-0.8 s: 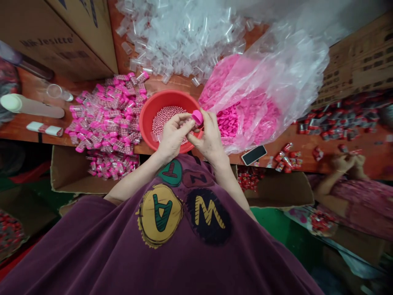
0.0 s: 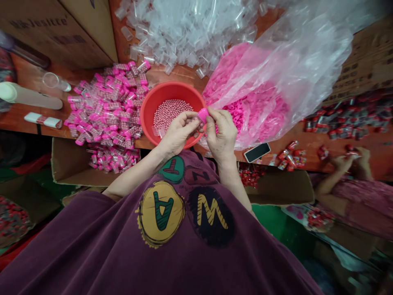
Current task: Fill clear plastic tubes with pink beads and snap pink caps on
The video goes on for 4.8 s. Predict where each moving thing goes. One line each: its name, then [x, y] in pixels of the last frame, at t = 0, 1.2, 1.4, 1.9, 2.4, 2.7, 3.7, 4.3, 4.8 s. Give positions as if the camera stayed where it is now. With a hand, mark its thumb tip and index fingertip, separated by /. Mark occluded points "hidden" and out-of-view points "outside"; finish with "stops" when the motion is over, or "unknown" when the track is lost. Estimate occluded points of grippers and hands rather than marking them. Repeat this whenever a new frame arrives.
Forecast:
clear plastic tube: [198, 121] [189, 125] [191, 125] [192, 125] [186, 127] [190, 128] [154, 123] hidden hidden
pink plastic cap: [203, 115] [194, 119] [198, 119] [197, 119] [187, 122] [190, 120] [149, 116] hidden hidden
left hand: [204, 116]/[199, 117] [197, 129]/[192, 126] [202, 129]/[201, 122] [203, 122]/[200, 124] [189, 131]/[189, 120] [190, 126]/[193, 127] [145, 113]/[149, 115] [168, 66]/[170, 56] [175, 108]/[175, 99]
right hand: [209, 118]/[202, 108] [192, 127]/[191, 114] [200, 124]/[195, 114] [188, 131]/[194, 114] [187, 131]/[187, 116] [183, 135]/[188, 113] [150, 130]/[151, 115] [183, 138]/[180, 139] [174, 133]/[175, 129]

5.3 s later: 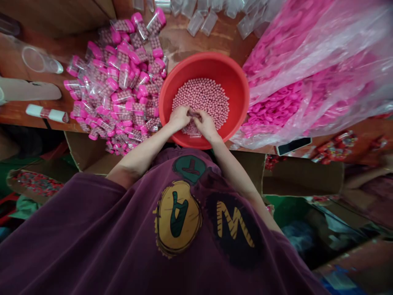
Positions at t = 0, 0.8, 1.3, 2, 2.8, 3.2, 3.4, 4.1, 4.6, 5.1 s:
clear plastic tube: [193, 114] [194, 114] [188, 110] [211, 115] [201, 119] [198, 125] [197, 123] [207, 128] [203, 123] [208, 124]
pink plastic cap: hidden hidden hidden hidden hidden hidden hidden hidden [254, 120] [215, 118]
left hand: [188, 118]/[192, 115] [192, 123]/[194, 112] [189, 113]/[192, 104] [210, 117]/[216, 114] [203, 104]/[208, 118] [198, 101]/[201, 127] [201, 103]/[205, 120] [212, 116]/[209, 124] [204, 119]/[212, 112] [212, 123]/[213, 122]
right hand: [193, 118]/[190, 113] [194, 116]/[195, 115] [195, 119]/[193, 118] [220, 125]/[222, 117] [213, 114]/[205, 108] [202, 123]/[202, 121] [213, 119]/[214, 114] [237, 127]/[238, 122] [252, 116]/[252, 114] [216, 121]/[211, 111]

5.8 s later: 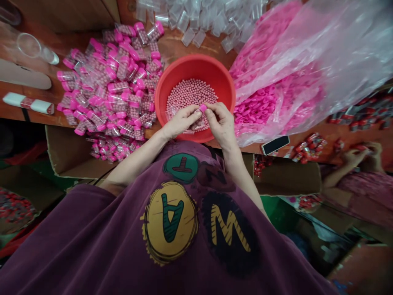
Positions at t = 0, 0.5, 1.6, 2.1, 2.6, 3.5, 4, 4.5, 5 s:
pink plastic cap: [203, 108] [201, 107] [199, 108] [196, 111] hidden hidden hidden hidden hidden
clear plastic tube: hidden hidden hidden hidden hidden [188, 115] [185, 91] [207, 112] [201, 106]
left hand: [207, 110]/[205, 114] [204, 103]/[200, 112] [201, 109]/[199, 113] [194, 114]/[196, 111] unknown
right hand: [205, 110]/[199, 107] [202, 111]/[200, 102] [190, 121]/[194, 101] [186, 124]/[193, 106] [199, 114]/[196, 113] [187, 110]/[188, 110] [220, 113]/[229, 105] [219, 115]/[227, 106] [212, 111]/[211, 97]

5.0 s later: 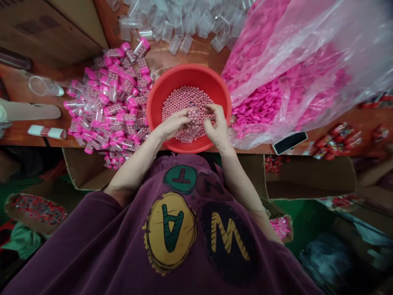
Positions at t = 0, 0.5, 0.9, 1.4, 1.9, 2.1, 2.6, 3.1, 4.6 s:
clear plastic tube: [194, 115] [180, 121] [180, 127] [181, 126] [184, 129] [184, 132] [181, 130] [188, 129] [190, 125]
pink plastic cap: hidden hidden hidden hidden hidden hidden hidden [249, 124] [192, 117]
left hand: [193, 117]/[200, 112] [171, 96]/[188, 108] [176, 100]/[189, 125] [176, 101]/[190, 128] [180, 107]/[192, 126] [190, 120]/[187, 129] [185, 122]/[184, 128] [194, 116]/[191, 124] [195, 121]/[193, 122]
right hand: [206, 119]/[203, 105] [183, 126]/[182, 117] [180, 128]/[187, 125] [182, 129]/[188, 127] [192, 127]/[192, 125] [208, 128]/[205, 124] [230, 115]/[234, 111] [243, 116]/[244, 118] [194, 119]/[192, 117]

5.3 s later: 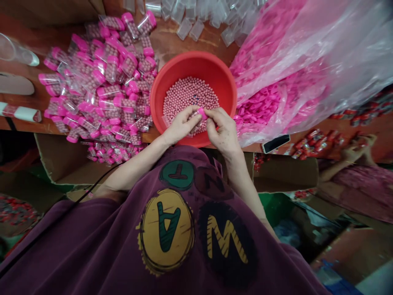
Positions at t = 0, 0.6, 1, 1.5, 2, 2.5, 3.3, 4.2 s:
clear plastic tube: [196, 120] [197, 120] [199, 120] [195, 118] [196, 123] [144, 76] hidden hidden
pink plastic cap: [202, 113] [200, 112] [201, 113] [199, 110] [197, 115] [150, 64] hidden hidden
clear plastic tube: hidden hidden hidden hidden hidden [175, 121] [186, 113] [191, 110]
left hand: [208, 111]/[203, 114] [204, 113]/[200, 113] [206, 115]/[201, 110] [199, 119]/[199, 113] [201, 113]/[196, 126] [149, 76]/[147, 65] [186, 113]/[188, 111] [189, 110]/[191, 102]
right hand: [206, 118]/[198, 112] [192, 126]/[198, 104] [189, 127]/[199, 104] [189, 126]/[196, 101] [188, 125]/[194, 109] [178, 124]/[176, 113] [190, 103]/[185, 111] [198, 106]/[194, 114]

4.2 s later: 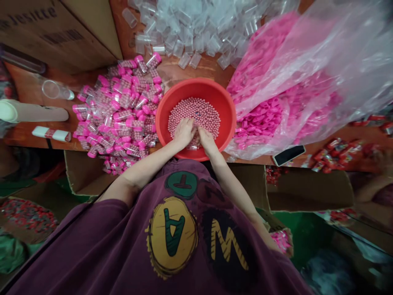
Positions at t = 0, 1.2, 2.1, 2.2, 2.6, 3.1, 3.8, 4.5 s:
clear plastic tube: [193, 125] [206, 126] [185, 128] [182, 128] [173, 128] [173, 129] [221, 139] [221, 133]
pink plastic cap: hidden hidden hidden hidden hidden [242, 124] [240, 128] [224, 124]
left hand: [191, 126]/[193, 119] [206, 132]/[211, 123] [180, 105]/[195, 120] unknown
right hand: [198, 122]/[196, 129] [223, 134]/[231, 121] [193, 131]/[187, 127] [190, 133]/[187, 128] [204, 130]/[203, 127] [239, 121]/[234, 117] [242, 130]/[240, 123] [234, 132]/[227, 126]

